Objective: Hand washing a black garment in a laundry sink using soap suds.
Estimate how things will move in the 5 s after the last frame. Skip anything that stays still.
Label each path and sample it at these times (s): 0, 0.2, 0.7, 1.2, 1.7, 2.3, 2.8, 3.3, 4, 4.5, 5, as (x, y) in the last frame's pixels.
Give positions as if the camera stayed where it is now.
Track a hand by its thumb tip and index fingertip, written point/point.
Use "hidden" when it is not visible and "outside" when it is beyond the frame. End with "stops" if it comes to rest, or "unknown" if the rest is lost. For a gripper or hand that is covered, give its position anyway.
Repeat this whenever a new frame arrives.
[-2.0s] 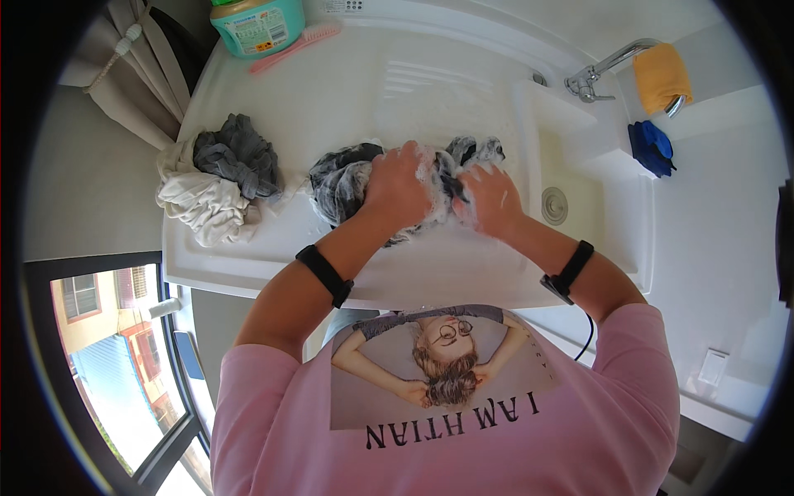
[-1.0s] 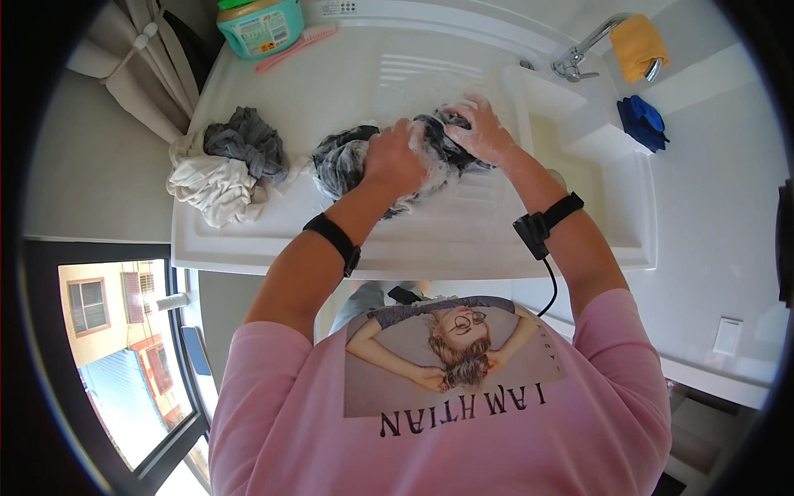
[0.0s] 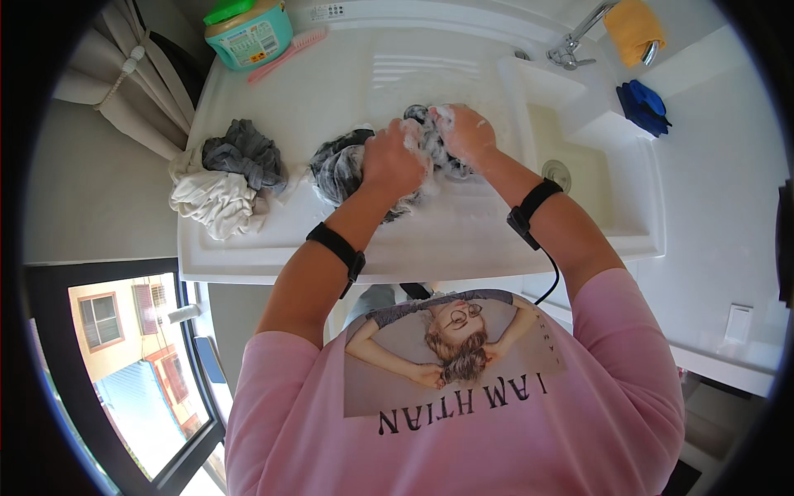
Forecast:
black soapy garment: (403, 161) (393, 160) (417, 160) (439, 162) (423, 170) (467, 94) (443, 115) (402, 149) (430, 129) (403, 125) (403, 126)
left hand: (424, 159)/(412, 129) (418, 154)/(407, 126) (435, 165)/(410, 105) (469, 180)/(464, 123) (453, 129)/(461, 111) (425, 13)/outside (368, 89)/(375, 79) (368, 183)/(362, 171) (353, 130)/(360, 86) (382, 173)/(393, 139) (393, 169)/(400, 138)
right hand: (435, 115)/(442, 120) (431, 143)/(447, 119) (480, 149)/(497, 116) (518, 104)/(514, 86) (457, 175)/(456, 124) (430, 157)/(433, 128) (543, 87)/(548, 65) (449, 191)/(463, 129) (482, 143)/(505, 102) (461, 167)/(478, 124) (465, 166)/(487, 125)

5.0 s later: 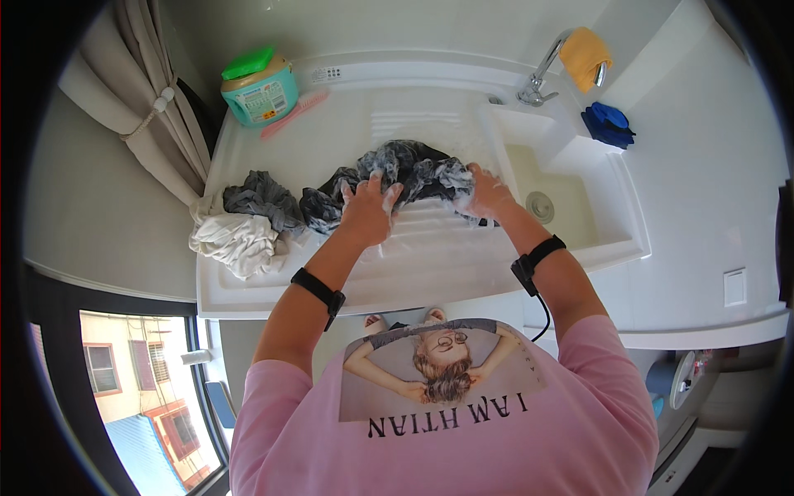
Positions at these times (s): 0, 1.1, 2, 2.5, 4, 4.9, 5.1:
black soapy garment: (399, 174) (420, 194) (406, 190) (401, 186) (405, 187) (428, 173) (415, 177)
left hand: (394, 213)/(398, 184) (357, 196)/(353, 187) (414, 205)/(406, 188) (416, 204)/(410, 189) (412, 194)/(406, 183) (399, 183)/(385, 165) (397, 199)/(382, 178)
right hand: (457, 204)/(472, 166) (485, 197)/(488, 168) (434, 184)/(436, 161) (431, 176)/(430, 152) (421, 198)/(428, 177) (497, 151)/(511, 145) (484, 139)/(500, 122)

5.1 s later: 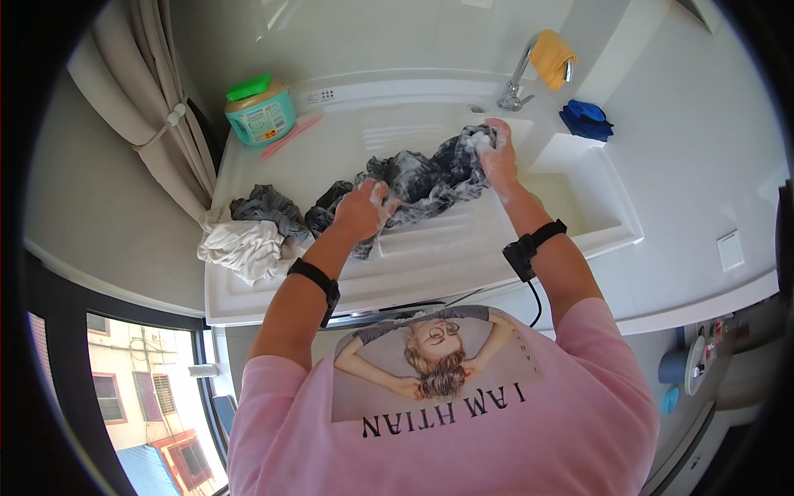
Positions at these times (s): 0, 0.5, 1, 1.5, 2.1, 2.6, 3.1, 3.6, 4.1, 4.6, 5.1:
black soapy garment: (409, 184) (396, 195) (395, 193) (397, 199) (394, 200) (399, 202) (401, 201) (402, 199) (406, 201) stops
left hand: (394, 205)/(379, 187) (405, 214)/(387, 198) (408, 215)/(389, 200) (410, 212)/(393, 198) (410, 210)/(392, 195) (414, 209)/(396, 197) (413, 210)/(395, 196) (411, 209)/(393, 196) stops
right hand: (469, 144)/(482, 127) (430, 187)/(433, 165) (415, 177)/(420, 158) (423, 202)/(419, 186) (434, 199)/(419, 176) (434, 193)/(435, 182) (434, 201)/(432, 192) (433, 191)/(433, 181) (442, 188)/(440, 181) (449, 187)/(453, 179) (462, 182)/(460, 176)

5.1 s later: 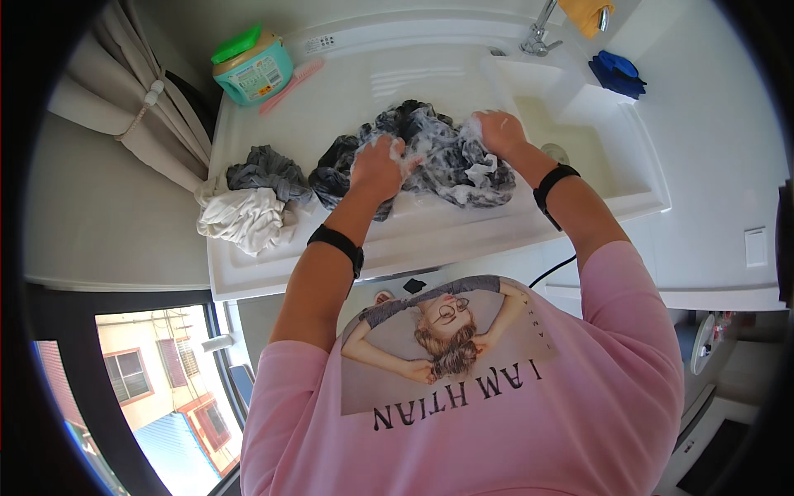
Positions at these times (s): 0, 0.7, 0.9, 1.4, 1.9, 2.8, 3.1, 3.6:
black soapy garment: (418, 155) (415, 156) (418, 155) (403, 132) (425, 138) (422, 153) (415, 161) (414, 163)
left hand: (417, 163)/(398, 146) (411, 127)/(365, 90) (421, 134)/(378, 93) (343, 79)/(334, 77) (414, 182)/(403, 131) (407, 175)/(403, 161) (405, 181)/(396, 165) (404, 180)/(394, 165)
right hand: (480, 131)/(477, 123) (455, 175)/(458, 119) (460, 181)/(462, 125) (481, 125)/(483, 94) (466, 97)/(471, 66) (407, 118)/(416, 92) (416, 153)/(423, 123) (419, 156)/(417, 122)

